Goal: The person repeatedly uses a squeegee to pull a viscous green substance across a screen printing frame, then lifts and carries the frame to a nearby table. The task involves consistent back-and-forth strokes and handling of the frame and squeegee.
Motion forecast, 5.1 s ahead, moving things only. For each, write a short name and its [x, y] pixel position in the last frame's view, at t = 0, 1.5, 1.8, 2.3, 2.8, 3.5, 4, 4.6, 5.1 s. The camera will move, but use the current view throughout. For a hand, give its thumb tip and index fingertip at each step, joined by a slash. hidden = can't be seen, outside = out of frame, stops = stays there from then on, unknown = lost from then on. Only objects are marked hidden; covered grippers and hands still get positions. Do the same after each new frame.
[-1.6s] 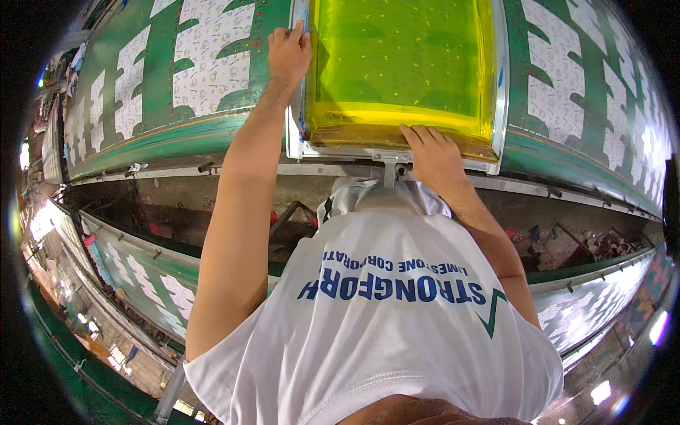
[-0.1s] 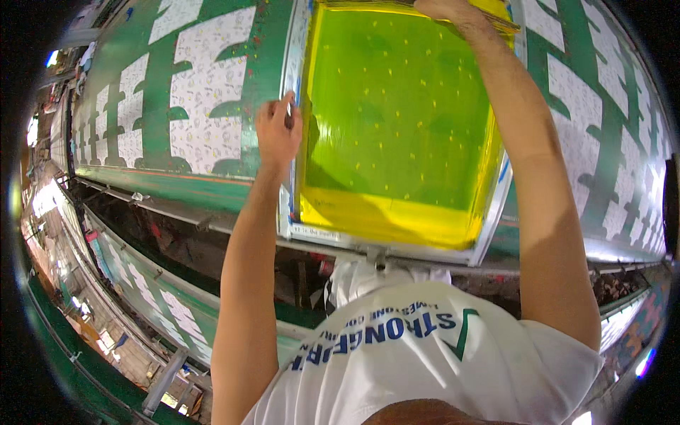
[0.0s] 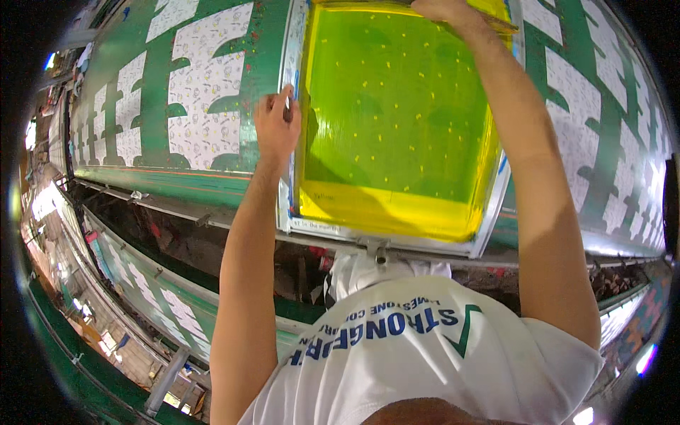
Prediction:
aluminium screen printing frame with yellow-green mesh: [393, 115] [397, 106] [409, 110] [420, 100] [534, 139] [554, 158] [557, 162] [555, 165] [548, 157]
wooden squeegee: [414, 6] [390, 230] [389, 231] [389, 235] [508, 238] [527, 245] stops
left hand: [295, 107]/[291, 89] [289, 91]/[284, 74] [287, 93]/[281, 76] [283, 90]/[278, 74] [438, 91]/[436, 72] [483, 121]/[483, 104] [489, 121]/[488, 103] [494, 121]/[495, 105] [498, 123]/[498, 107]
right hand: [420, 11]/[424, 7] [391, 243]/[391, 220] [477, 196]/[503, 182] [487, 202]/[512, 183] [567, 207]/[579, 197] [574, 216]/[584, 205] [579, 219]/[585, 205] [575, 204]/[593, 193] [554, 196]/[580, 174]

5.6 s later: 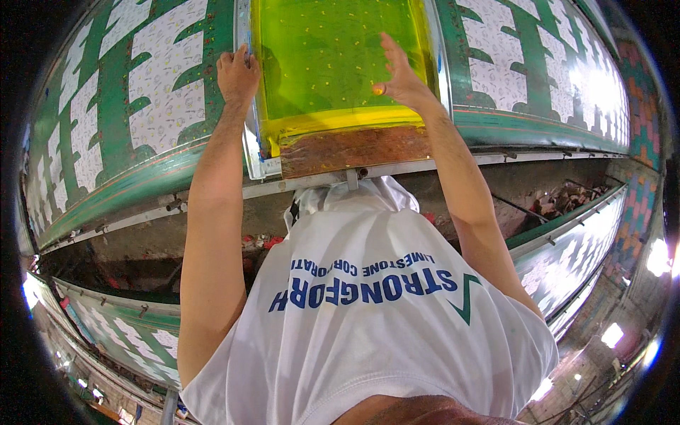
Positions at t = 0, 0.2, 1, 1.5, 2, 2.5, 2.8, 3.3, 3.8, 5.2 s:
aluminium screen printing frame with yellow-green mesh: [342, 53] [342, 54] [338, 59] [340, 65] [344, 60] [346, 60] [339, 50] [335, 42] [334, 40] [342, 48]
wooden squeegee: [356, 150] [356, 150] [356, 150] [357, 152] [361, 127] [368, 136] [355, 111] outside outside [360, 135]
left hand: [251, 57]/[244, 45] [250, 57]/[243, 45] [243, 63]/[236, 50] [245, 60]/[238, 48] [254, 56]/[245, 42] [257, 53]/[249, 38] [253, 54]/[249, 42] [247, 68]/[246, 49] [245, 73]/[245, 51] [253, 58]/[246, 43]
right hand: [367, 93]/[387, 35] [379, 89]/[403, 39] [439, 95]/[461, 71] [393, 159]/[386, 130] [377, 134]/[366, 112] [382, 139]/[369, 123] [371, 119]/[356, 99] outside outside [375, 144]/[361, 129]

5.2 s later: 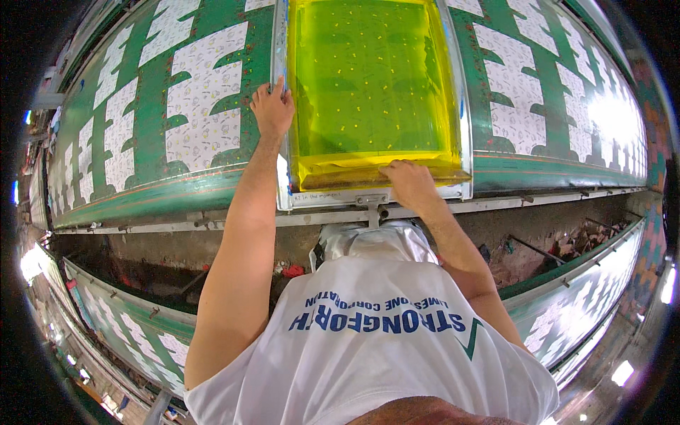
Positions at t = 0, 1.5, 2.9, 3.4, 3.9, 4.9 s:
aluminium screen printing frame with yellow-green mesh: [372, 90] [386, 79] [513, 106] [499, 118] [506, 118] [502, 101]
wooden squeegee: [385, 176] [388, 199] [517, 189] [525, 176] [523, 164] [500, 53]
left hand: [288, 93]/[282, 78] [273, 91]/[269, 77] [442, 91]/[438, 78] [448, 90]/[442, 76] [457, 89]/[450, 80] [447, 99]/[449, 83]
right hand: [398, 187]/[385, 171] [468, 139]/[479, 133] [549, 162]/[554, 147] [535, 187]/[526, 169] [533, 171]/[528, 161] [505, 61]/[502, 54]

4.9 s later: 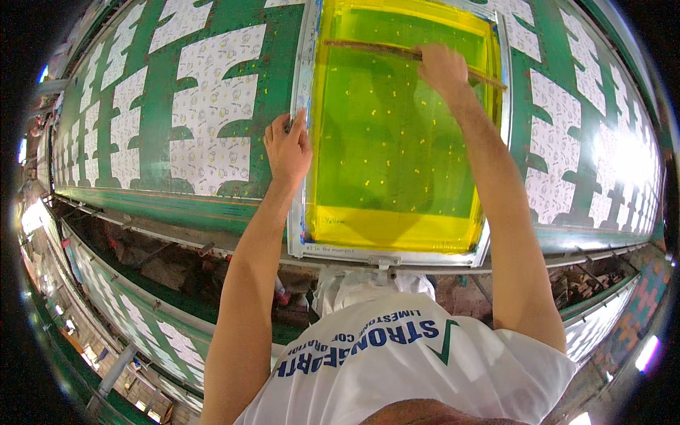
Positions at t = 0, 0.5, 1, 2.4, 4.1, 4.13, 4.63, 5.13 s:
aluminium screen printing frame with yellow-green mesh: [399, 127] [399, 126] [398, 123] [404, 144] [485, 133] [494, 137] [544, 155] [546, 163]
wooden squeegee: [416, 54] [411, 42] outside [407, 222] [459, 254] [468, 254] [523, 254] [527, 250]
left hand: [301, 131]/[304, 111] [301, 132]/[303, 112] [299, 134]/[301, 114] [302, 120]/[308, 104] [349, 118]/[344, 99] [365, 118]/[360, 100] [471, 143]/[471, 127] [483, 145]/[482, 129]
right hand: [423, 66]/[422, 56] [417, 49]/[414, 38] [427, 7]/[425, 0] [417, 231]/[409, 216] [526, 215]/[538, 204] [533, 216]/[543, 205] [562, 220]/[570, 210] [566, 218]/[574, 209]

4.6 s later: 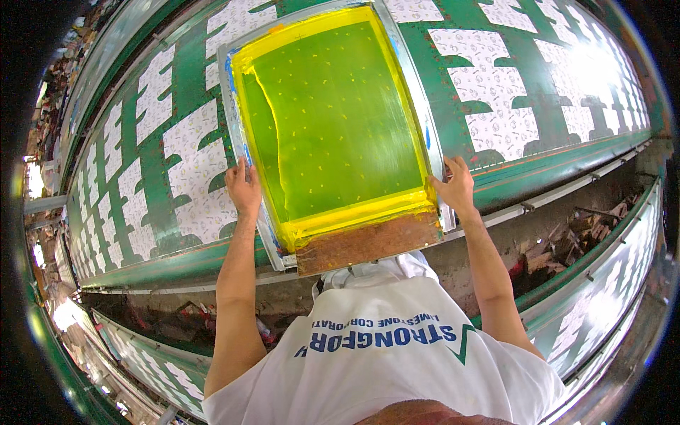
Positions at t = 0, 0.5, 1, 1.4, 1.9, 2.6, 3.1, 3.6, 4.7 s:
aluminium screen printing frame with yellow-green mesh: [335, 127] [347, 133] [352, 154] [350, 148] [343, 142] [339, 137] [342, 146] [352, 152] [348, 146]
wooden squeegee: [369, 243] [379, 237] [375, 238] [378, 227] [343, 108] [321, 37] [324, 81] [369, 213] [373, 241]
left hand: [253, 168]/[243, 157] [265, 163]/[255, 152] [271, 158]/[262, 148] [274, 156]/[266, 146] [269, 163]/[263, 152] [266, 169]/[261, 154] [268, 164]/[261, 151] [270, 155]/[263, 144] [259, 162]/[250, 150]
right hand: [432, 178]/[444, 160] [442, 173]/[454, 154] [407, 252]/[381, 235] [395, 229]/[377, 214] [353, 117]/[347, 107] [313, 39]/[317, 31] [330, 84]/[328, 79] [382, 214]/[371, 205] [423, 188]/[434, 167]

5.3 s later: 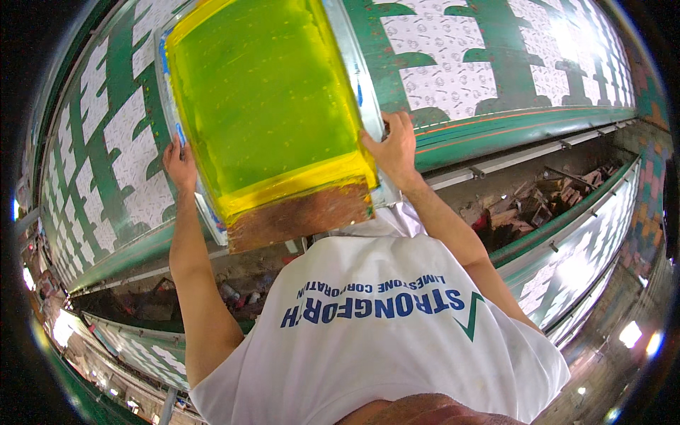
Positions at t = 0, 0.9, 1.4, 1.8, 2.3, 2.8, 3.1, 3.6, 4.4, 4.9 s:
aluminium screen printing frame with yellow-green mesh: [268, 104] [428, 63] [440, 65] [422, 74] [435, 73] [435, 61] [432, 64] [427, 59] [435, 75] [437, 76]
wooden squeegee: [301, 216] [458, 160] [463, 161] [472, 158] [466, 145] [445, 81] [422, 13] outside [449, 78] [464, 133]
left hand: [186, 145]/[177, 134] [327, 78]/[315, 62] [334, 75]/[323, 59] [341, 74]/[331, 60] [355, 69]/[345, 54] [350, 73]/[348, 54] [346, 82]/[349, 58] [344, 87]/[348, 63] [346, 83]/[349, 63] [353, 67]/[347, 51]
right hand: [366, 134]/[382, 117] [501, 98]/[509, 89] [515, 97]/[511, 89] [487, 169]/[480, 153] [483, 149]/[469, 132] [459, 89]/[447, 76] [429, 19]/[419, 10] outside [457, 82]/[448, 74] [475, 138]/[462, 129]

